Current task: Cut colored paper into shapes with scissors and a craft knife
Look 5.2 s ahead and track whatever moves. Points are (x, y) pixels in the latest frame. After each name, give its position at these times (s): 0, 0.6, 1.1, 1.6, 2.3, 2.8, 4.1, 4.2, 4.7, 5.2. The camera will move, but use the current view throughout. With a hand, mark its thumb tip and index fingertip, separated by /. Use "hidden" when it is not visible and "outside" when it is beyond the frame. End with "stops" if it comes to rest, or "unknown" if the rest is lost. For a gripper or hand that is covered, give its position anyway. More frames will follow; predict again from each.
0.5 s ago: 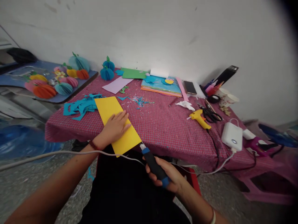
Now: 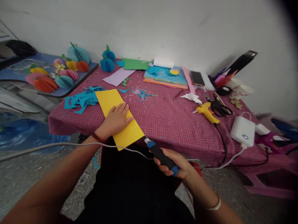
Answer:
blue and black craft knife: (161, 156) (157, 151) (162, 151) (159, 143) (152, 136) (150, 133) (146, 128) (147, 128) (142, 123) (140, 121)
left hand: (132, 117)/(128, 106) (130, 116)/(129, 106) (129, 117)/(129, 107) (129, 116)/(128, 106) (123, 114)/(118, 102) (122, 114)/(118, 103) (125, 115)/(118, 102) stops
right hand: (163, 150)/(154, 153) (159, 144)/(149, 147) (161, 144)/(157, 151) (165, 150)/(158, 136) (156, 144)/(152, 132) (156, 140)/(152, 130) (149, 133)/(147, 124) (151, 133)/(149, 124) (146, 129)/(142, 119) (145, 126)/(141, 117)

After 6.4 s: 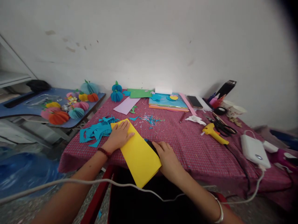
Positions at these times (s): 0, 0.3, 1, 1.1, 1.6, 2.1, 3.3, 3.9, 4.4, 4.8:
blue and black craft knife: (152, 146) (150, 143) (148, 141) (149, 142) (146, 138) (142, 134) (146, 138) (151, 140) (151, 140) (154, 140)
folded yellow paper sheet: (136, 151) (136, 151) (136, 151) (137, 152) (136, 151) (133, 151) (134, 151) (137, 144) (139, 143) (137, 148)
left hand: (132, 133)/(130, 124) (132, 133)/(129, 124) (133, 134)/(126, 123) (133, 134)/(126, 123) (133, 134)/(127, 123) (132, 134)/(127, 123) (132, 133)/(127, 123) (146, 149)/(146, 138) (150, 168)/(157, 145) (135, 152)/(128, 157)
right hand: (158, 157)/(152, 143) (157, 152)/(151, 142) (153, 148)/(149, 139) (154, 148)/(150, 139) (150, 145)/(148, 137) (146, 140)/(144, 133) (151, 144)/(149, 137) (155, 145)/(152, 139) (155, 144)/(153, 141) (158, 145)/(156, 139)

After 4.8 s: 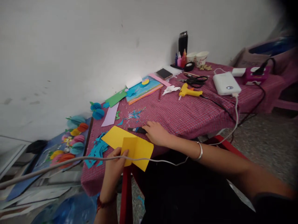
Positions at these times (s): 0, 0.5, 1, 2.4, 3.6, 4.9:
blue and black craft knife: (141, 131) (150, 130) (152, 128) (154, 132) (157, 128) (156, 128)
left hand: (128, 151)/(125, 157) (102, 134)/(103, 135) (130, 152)/(134, 145) (117, 148)/(114, 138) (146, 165)/(140, 160) (146, 162)/(140, 158)
right hand: (146, 133)/(143, 129) (156, 133)/(150, 128) (158, 131)/(152, 126) (160, 133)/(153, 129) (161, 131)/(155, 126) (160, 131)/(155, 126)

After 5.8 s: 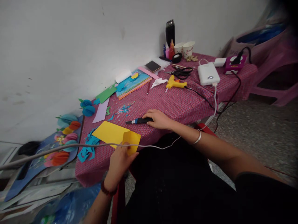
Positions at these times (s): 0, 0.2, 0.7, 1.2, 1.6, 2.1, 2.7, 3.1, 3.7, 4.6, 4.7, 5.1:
blue and black craft knife: (144, 121) (144, 121) (144, 120) (144, 120) (144, 120) (145, 121) (144, 116) (142, 125) (125, 126) (121, 126) stops
folded yellow paper sheet: (117, 136) (117, 136) (117, 136) (117, 136) (117, 136) (117, 136) (117, 137) (114, 136) (115, 141) (127, 141) stops
left hand: (135, 152)/(130, 148) (136, 152)/(131, 148) (136, 152)/(130, 147) (135, 151)/(130, 148) (136, 148)/(132, 145) (136, 149)/(132, 146) (112, 142)/(112, 143) (89, 127)/(89, 129) (109, 145)/(109, 149) (111, 128)/(105, 125) (111, 128)/(106, 124) (111, 126)/(108, 122)
right hand: (148, 123)/(142, 119) (148, 123)/(142, 119) (147, 123)/(142, 119) (147, 123)/(142, 119) (147, 123)/(142, 119) (147, 123)/(142, 119) (147, 119)/(143, 115) (146, 127)/(140, 124) (128, 127)/(125, 125) (125, 127)/(121, 124) stops

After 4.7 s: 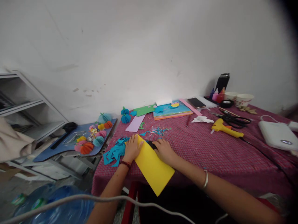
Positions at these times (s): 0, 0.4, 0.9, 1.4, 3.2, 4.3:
blue and black craft knife: (152, 145) (151, 144) (151, 143) (147, 141) (147, 139) (202, 142)
folded yellow paper sheet: (150, 164) (150, 164) (151, 164) (151, 164) (151, 164) (146, 156)
left hand: (142, 142)/(137, 136) (142, 140)/(139, 135) (136, 140)/(136, 135) (136, 140)/(136, 135) (137, 141)/(138, 139) (158, 187)/(156, 160)
right hand: (156, 149)/(153, 144) (155, 148)/(152, 143) (155, 147)/(153, 142) (151, 145)/(149, 140) (152, 141)/(150, 136) (209, 147)/(205, 139)

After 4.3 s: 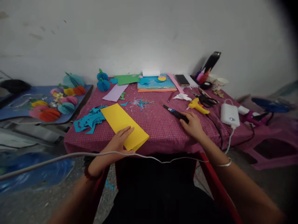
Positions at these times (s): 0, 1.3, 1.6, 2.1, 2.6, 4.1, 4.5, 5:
blue and black craft knife: (178, 114) (179, 124) (179, 124) (179, 124) (179, 124) (182, 116) (178, 132) (183, 150)
folded yellow paper sheet: (124, 125) (126, 133) (127, 131) (126, 133) (132, 133) (131, 137) (133, 135) (130, 137)
long yellow paper strip: hidden (150, 113) (159, 98) (147, 125) (163, 106) hidden hidden hidden
left hand: (133, 150)/(133, 129) (116, 130)/(115, 122) (118, 126)/(117, 120) (119, 158)/(129, 154) (176, 160)/(178, 148) (120, 113)/(124, 110) (119, 111)/(122, 107) (114, 116)/(117, 112)
right hand: (181, 119)/(180, 113) (170, 112)/(168, 111) (182, 104)/(181, 99) (165, 128)/(163, 130) (186, 111)/(185, 108) (179, 119)/(175, 113) (168, 130)/(161, 129) (164, 153)/(158, 145)

